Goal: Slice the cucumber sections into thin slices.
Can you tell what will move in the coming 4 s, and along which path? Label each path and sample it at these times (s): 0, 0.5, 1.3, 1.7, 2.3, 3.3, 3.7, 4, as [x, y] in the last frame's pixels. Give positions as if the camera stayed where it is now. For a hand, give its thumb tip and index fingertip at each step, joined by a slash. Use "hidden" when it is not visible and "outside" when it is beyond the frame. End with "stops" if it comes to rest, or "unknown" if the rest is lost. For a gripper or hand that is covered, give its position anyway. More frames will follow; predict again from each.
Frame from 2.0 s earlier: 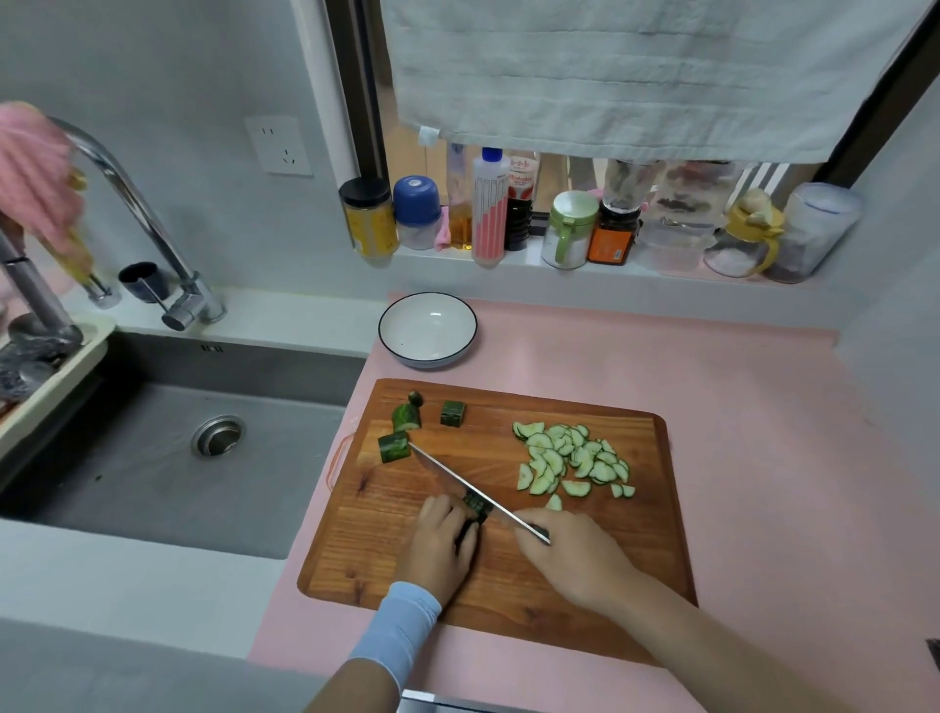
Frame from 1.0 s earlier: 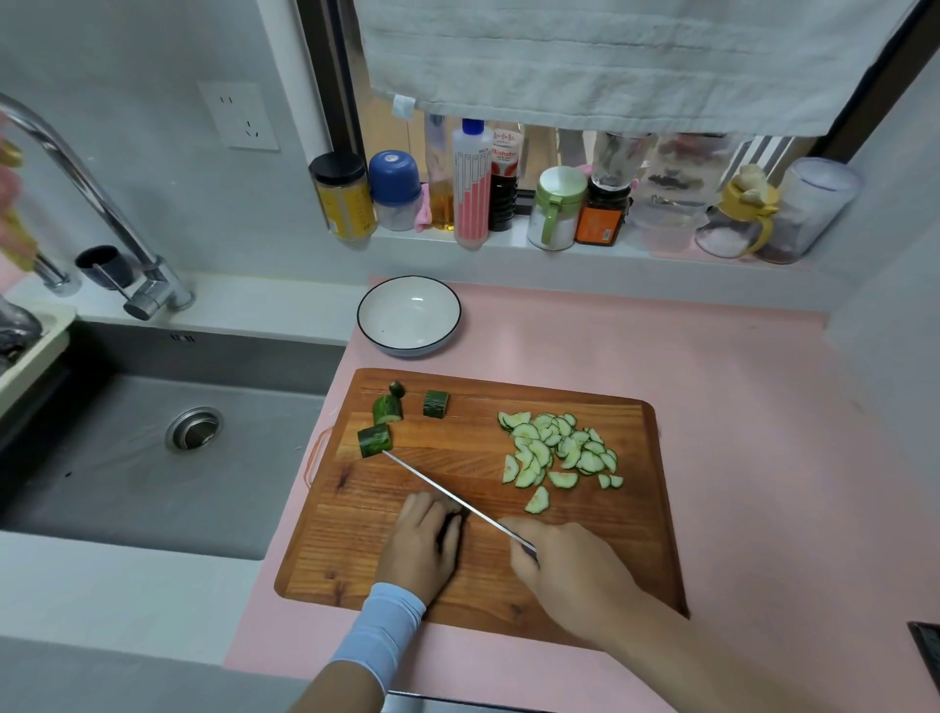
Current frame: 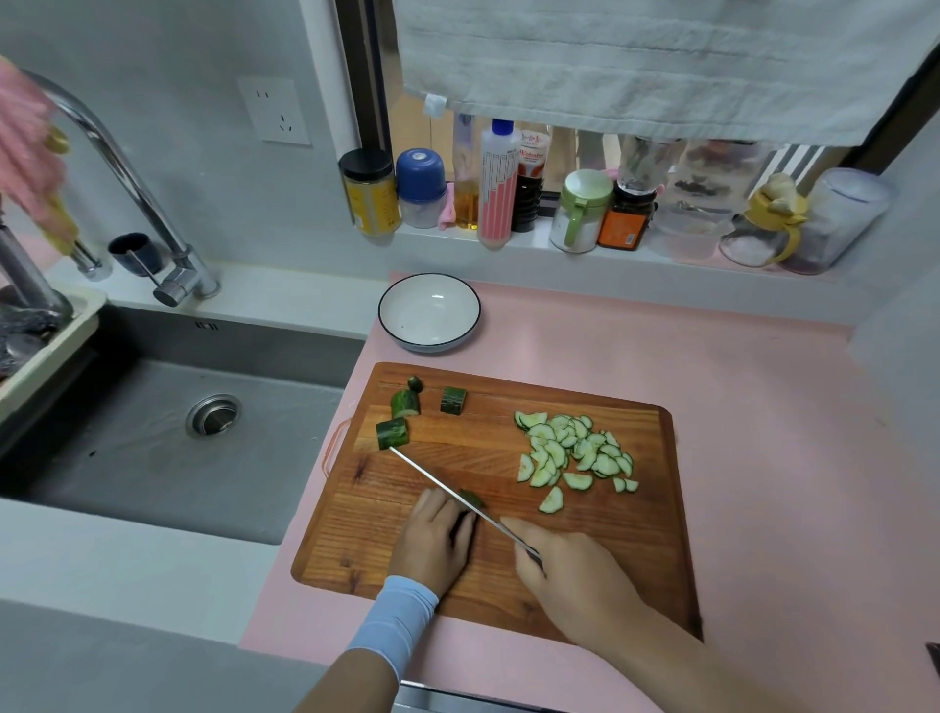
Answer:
steel kitchen cleaver: [467, 504] [488, 511] [472, 512] [486, 515] [463, 495] [457, 495] [458, 502] [482, 520]
right hand: [517, 540]/[498, 508] [538, 548]/[507, 537] [523, 548]/[496, 520] [535, 553]/[504, 529] [505, 527]/[483, 507] [502, 529]/[491, 542] [505, 533]/[482, 515] [536, 559]/[502, 528]

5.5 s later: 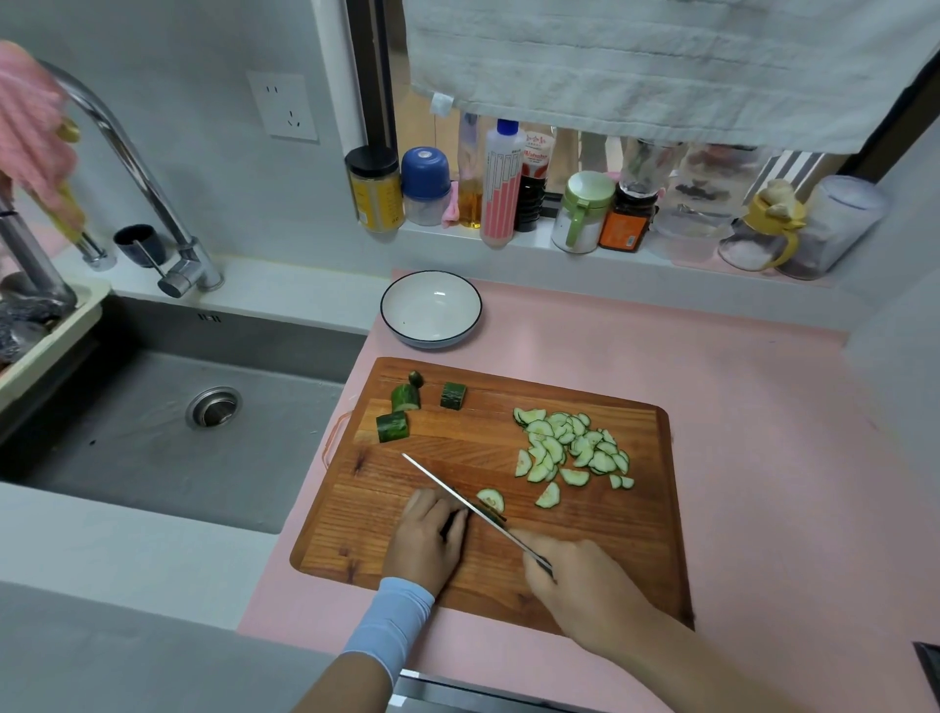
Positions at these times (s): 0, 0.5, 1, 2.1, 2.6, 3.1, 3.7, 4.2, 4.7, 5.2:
steel kitchen cleaver: [480, 512] [448, 484] [457, 501] [447, 492] [481, 515] [445, 490] [434, 493] [454, 505] [422, 476] [443, 496]
left hand: [462, 506]/[464, 505] [462, 509]/[463, 507] [459, 508]/[460, 506] [458, 508]/[460, 508] [457, 513]/[458, 511] [454, 512]/[455, 511] [450, 509]/[452, 510] [450, 512]/[450, 513] [448, 512]/[450, 511] [448, 516]/[447, 518]
right hand: [526, 549]/[496, 533] [486, 518]/[472, 514] [505, 538]/[480, 511] [487, 524]/[471, 516] [529, 552]/[505, 578] [486, 526]/[476, 543] [477, 527]/[455, 518] [504, 540]/[492, 573] [458, 512]/[443, 516] [490, 531]/[467, 540]

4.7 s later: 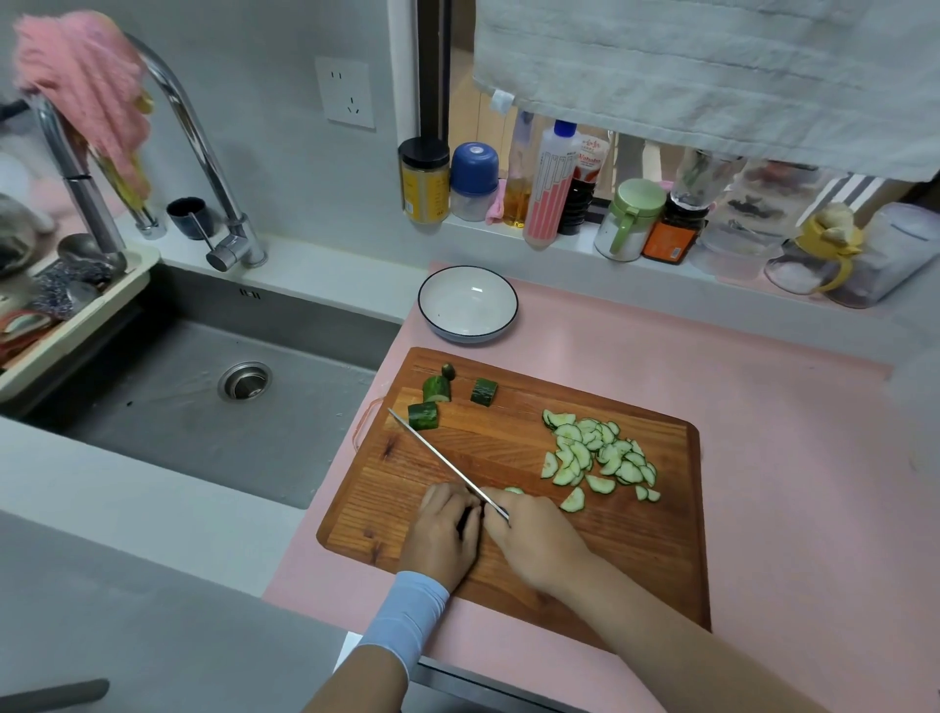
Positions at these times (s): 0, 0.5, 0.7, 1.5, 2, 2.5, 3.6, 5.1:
steel kitchen cleaver: [454, 468] [474, 489] [490, 498] [459, 469] [487, 495] [461, 471] [477, 488] [466, 481]
right hand: [488, 507]/[472, 508] [519, 528]/[495, 535] [533, 537]/[523, 574] [493, 507]/[481, 522] [533, 539]/[535, 575] [496, 511]/[491, 533] [519, 532]/[510, 568] [502, 521]/[484, 547]

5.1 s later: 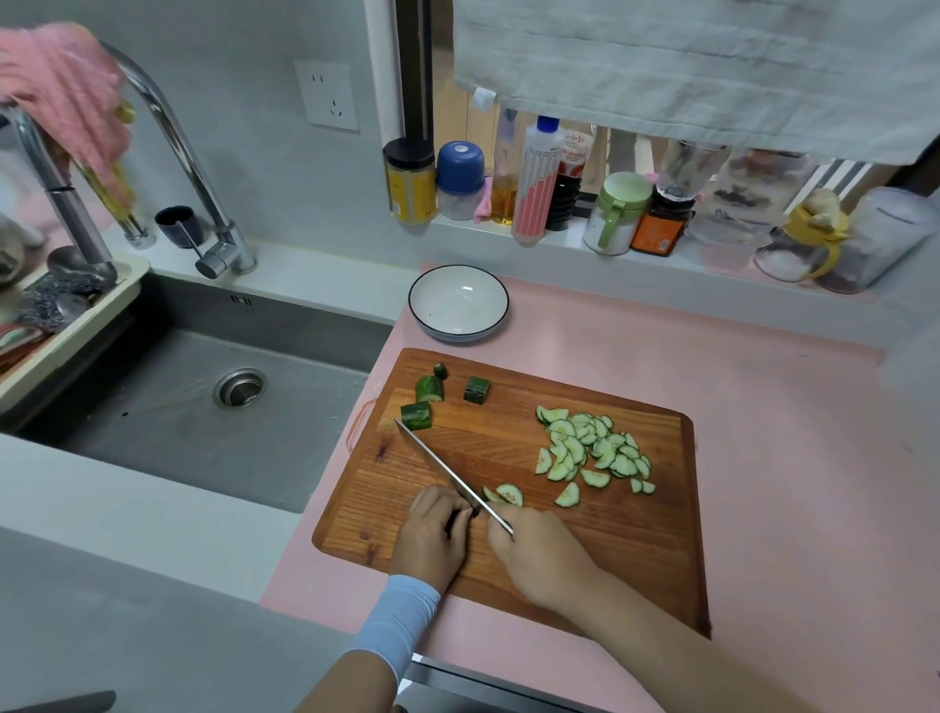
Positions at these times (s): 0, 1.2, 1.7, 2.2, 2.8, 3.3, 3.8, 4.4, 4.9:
steel kitchen cleaver: [457, 479] [464, 483] [453, 467] [471, 484] [465, 481] [455, 474] [475, 456] [524, 503] [523, 510]
dark green cucumber section: [457, 513] hidden hidden hidden hidden hidden [471, 495] hidden hidden
left hand: [464, 506]/[466, 510] [465, 504]/[466, 508] [464, 504]/[467, 508] [465, 505]/[464, 510] [463, 504]/[462, 510] [462, 502]/[463, 508] [472, 504]/[474, 506] [513, 464]/[513, 444] [561, 465]/[556, 450]
right hand: [494, 518]/[477, 544] [507, 528]/[517, 561] [483, 504]/[482, 533] [515, 529]/[534, 561] [510, 526]/[523, 559] [492, 514]/[494, 545] [515, 497]/[527, 533] [569, 518]/[557, 485] [568, 525]/[560, 498]

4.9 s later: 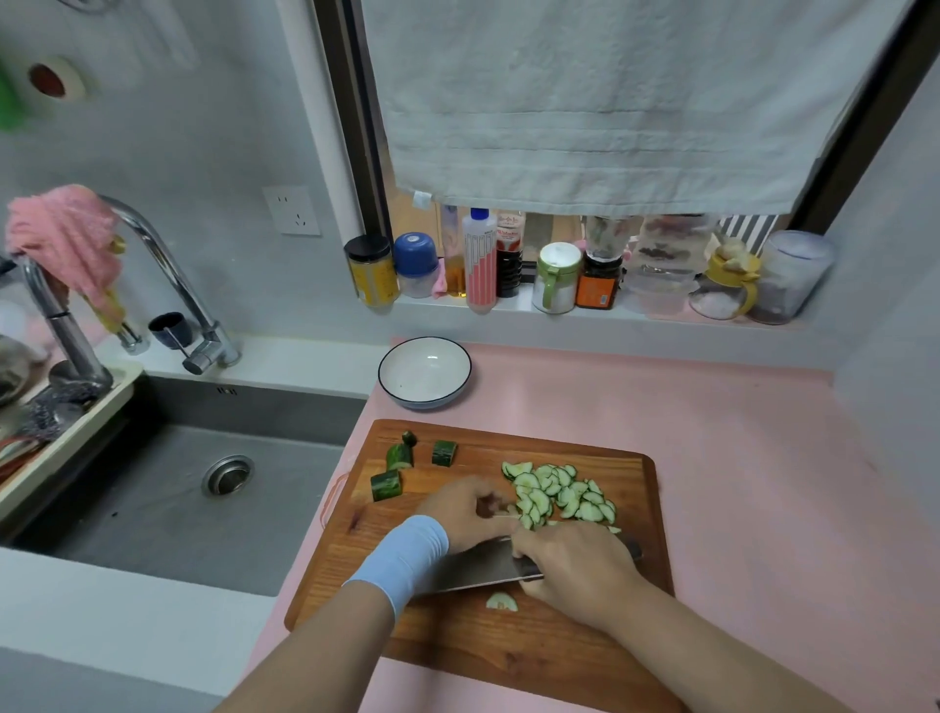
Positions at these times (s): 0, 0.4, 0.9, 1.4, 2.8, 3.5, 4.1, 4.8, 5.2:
steel kitchen cleaver: [482, 566] [480, 554] [469, 542] [461, 555] [457, 644] [517, 568] [541, 516] [543, 507] [533, 494]
pile of thin cucumber slices: [558, 495] [558, 495] [558, 495] [558, 495] [558, 495] [541, 505] [558, 489] [567, 482] [554, 473]
left hand: [517, 516]/[513, 503] [502, 501]/[501, 495] [448, 512]/[437, 505] [424, 487]/[427, 489] [402, 561]/[396, 576] [472, 552]/[470, 517] [509, 488]/[520, 493] [514, 465]/[542, 478] [494, 456]/[527, 467]
right hand: [525, 576]/[517, 550] [519, 555]/[510, 533] [518, 544]/[512, 528] [519, 560]/[512, 545] outside/[480, 659] [530, 613]/[540, 569] [564, 537]/[564, 516] [564, 527]/[563, 502] [554, 512]/[554, 491]

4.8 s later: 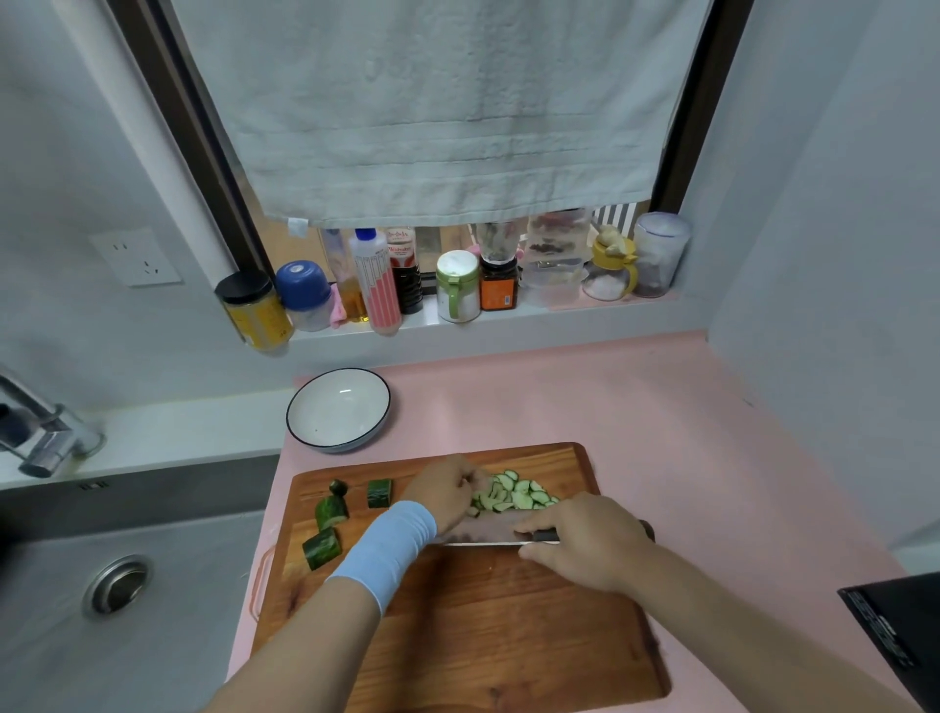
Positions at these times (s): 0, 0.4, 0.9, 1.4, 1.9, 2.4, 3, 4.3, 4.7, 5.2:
steel kitchen cleaver: [495, 529] [482, 519] [469, 519] [449, 523] [395, 520] [388, 557] [401, 565] [388, 551] [393, 561] [399, 566]
dark green cucumber section: [322, 548] [322, 548] [322, 548] [321, 545] [320, 542] [359, 578] [410, 590] stops
pile of thin cucumber slices: [511, 494] [497, 488] [488, 503] stops
left hand: [456, 492]/[487, 498] [434, 487]/[469, 489] [429, 482]/[461, 486] [376, 496]/[419, 478] [318, 558]/[321, 531] [371, 588]/[358, 570] [411, 601]/[409, 590] stops
right hand: [520, 545]/[512, 517] [507, 533]/[502, 509] [498, 530]/[494, 506] [489, 531]/[485, 510] [442, 535]/[432, 554] [426, 591]/[417, 598] [438, 589]/[439, 623] [430, 583]/[444, 614] [439, 593]/[435, 625] [448, 600]/[447, 635]

